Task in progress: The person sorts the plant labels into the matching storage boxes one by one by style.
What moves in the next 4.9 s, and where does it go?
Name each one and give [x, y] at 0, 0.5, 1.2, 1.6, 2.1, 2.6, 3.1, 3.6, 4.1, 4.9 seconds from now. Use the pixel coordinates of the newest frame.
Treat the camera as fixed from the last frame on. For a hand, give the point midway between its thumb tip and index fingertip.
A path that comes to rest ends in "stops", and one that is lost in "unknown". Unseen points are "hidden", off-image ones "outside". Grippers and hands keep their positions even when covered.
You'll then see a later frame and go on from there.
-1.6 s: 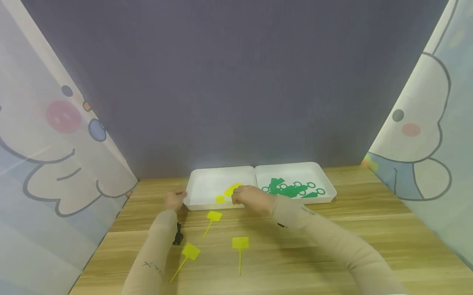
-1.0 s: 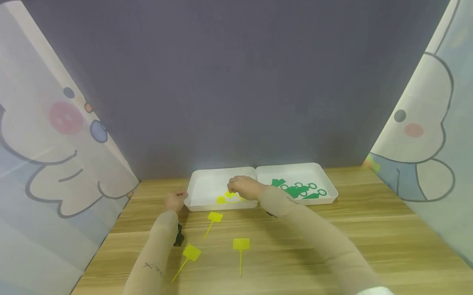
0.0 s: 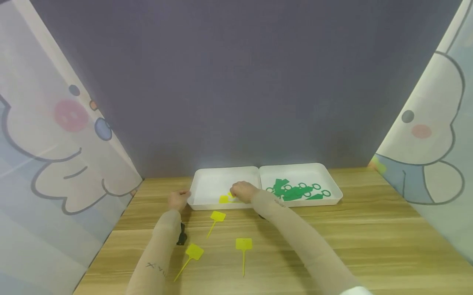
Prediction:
right hand: [237, 199] [237, 200] [234, 203] [235, 203] [233, 202] [231, 209] [234, 235] [239, 260] [241, 270] [241, 271]

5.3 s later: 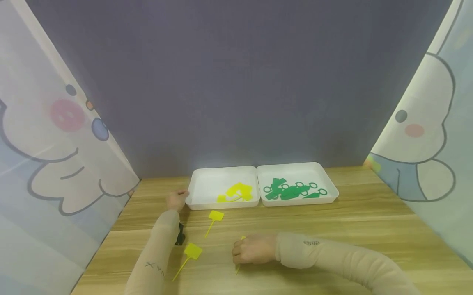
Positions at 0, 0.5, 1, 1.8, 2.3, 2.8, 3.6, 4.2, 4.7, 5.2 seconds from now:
yellow T-shaped plant label: [241, 248] [242, 241] [243, 208] [237, 197] hidden hidden hidden hidden hidden hidden
right hand: [239, 270] [241, 259] [241, 224] [234, 195] [219, 196] [213, 201] [214, 203] [214, 203] [215, 201] [208, 203]

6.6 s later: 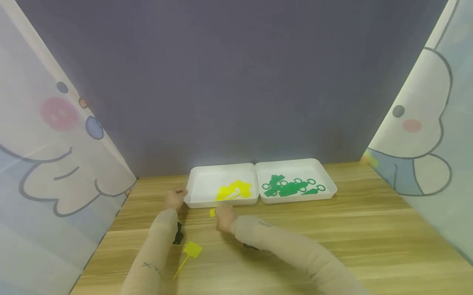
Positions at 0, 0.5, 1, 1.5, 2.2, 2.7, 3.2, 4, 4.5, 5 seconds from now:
yellow T-shaped plant label: [214, 214] [214, 216] [212, 220] [212, 221] [220, 217] [222, 200] [218, 187] [208, 192] [208, 197] [207, 197]
right hand: [217, 231] [220, 222] [218, 226] [223, 225] [233, 222] [230, 208] [226, 191] [219, 192] [213, 200] [213, 200]

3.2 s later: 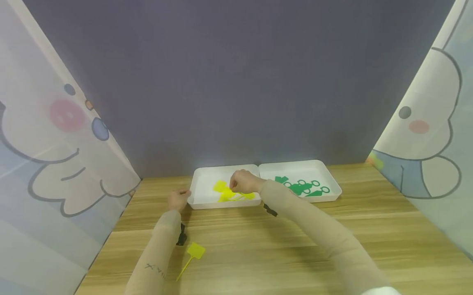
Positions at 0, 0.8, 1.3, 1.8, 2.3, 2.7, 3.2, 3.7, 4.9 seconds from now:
yellow T-shaped plant label: [222, 188] [212, 193] [211, 198] stops
right hand: [230, 192] [223, 193] [217, 202] [216, 201] [217, 202] [216, 203] [192, 223] [180, 276] [185, 272]

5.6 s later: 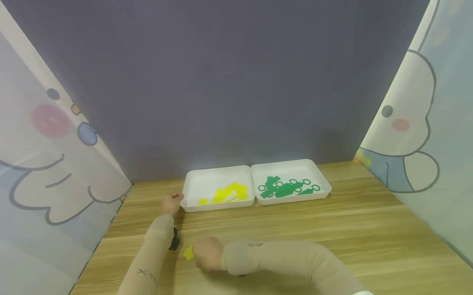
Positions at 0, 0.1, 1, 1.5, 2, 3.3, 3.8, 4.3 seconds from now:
yellow T-shaped plant label: [190, 253] [191, 253] [195, 254] [199, 255] [215, 230] [216, 179] [211, 185] [211, 188]
right hand: [196, 267] [197, 264] [201, 259] [209, 259] [228, 233] [224, 184] [216, 192] [216, 193]

